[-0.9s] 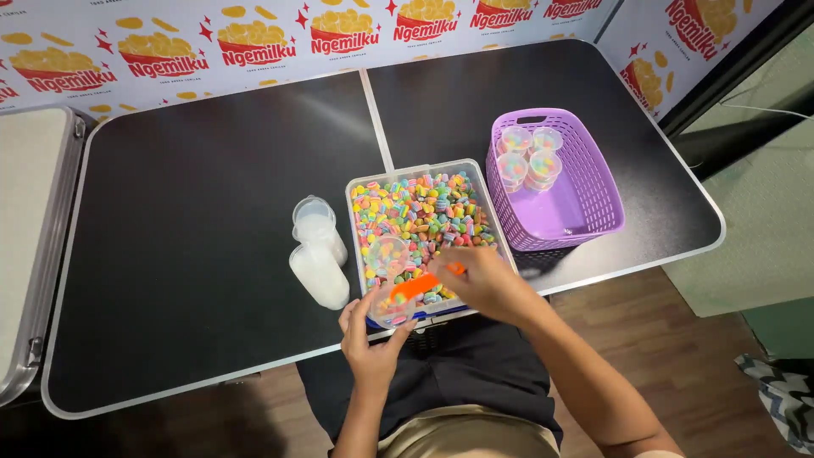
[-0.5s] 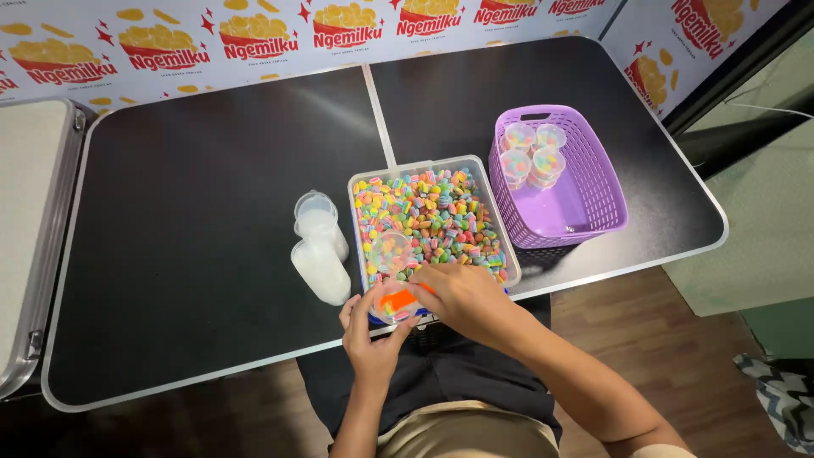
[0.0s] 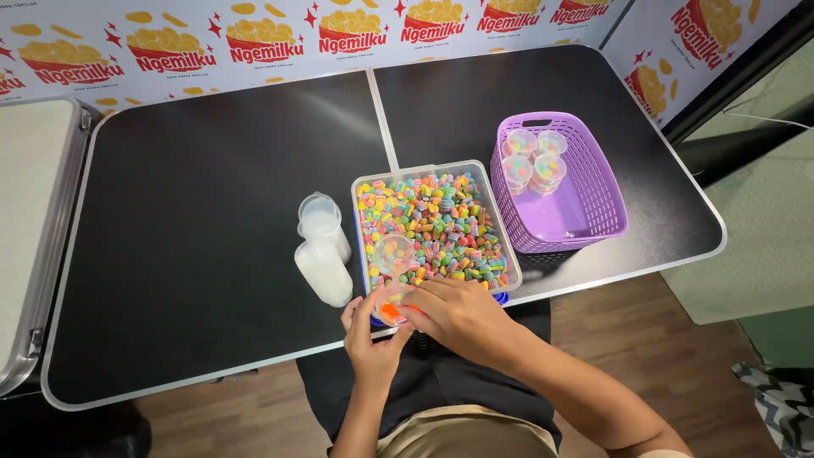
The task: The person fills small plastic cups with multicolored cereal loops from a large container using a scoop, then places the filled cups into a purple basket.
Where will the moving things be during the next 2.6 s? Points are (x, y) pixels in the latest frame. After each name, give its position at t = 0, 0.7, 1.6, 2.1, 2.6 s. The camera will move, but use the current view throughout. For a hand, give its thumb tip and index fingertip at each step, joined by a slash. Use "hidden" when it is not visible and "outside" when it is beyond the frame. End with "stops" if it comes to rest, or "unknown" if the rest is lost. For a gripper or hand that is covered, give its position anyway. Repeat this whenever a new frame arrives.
orange plastic scoop: (396, 310) (408, 305) (414, 301) (484, 214) (473, 207)
right hand: (405, 308)/(415, 309) (412, 302)/(416, 299) (427, 296)/(428, 291) (500, 214)/(501, 217) (483, 208)/(484, 205)

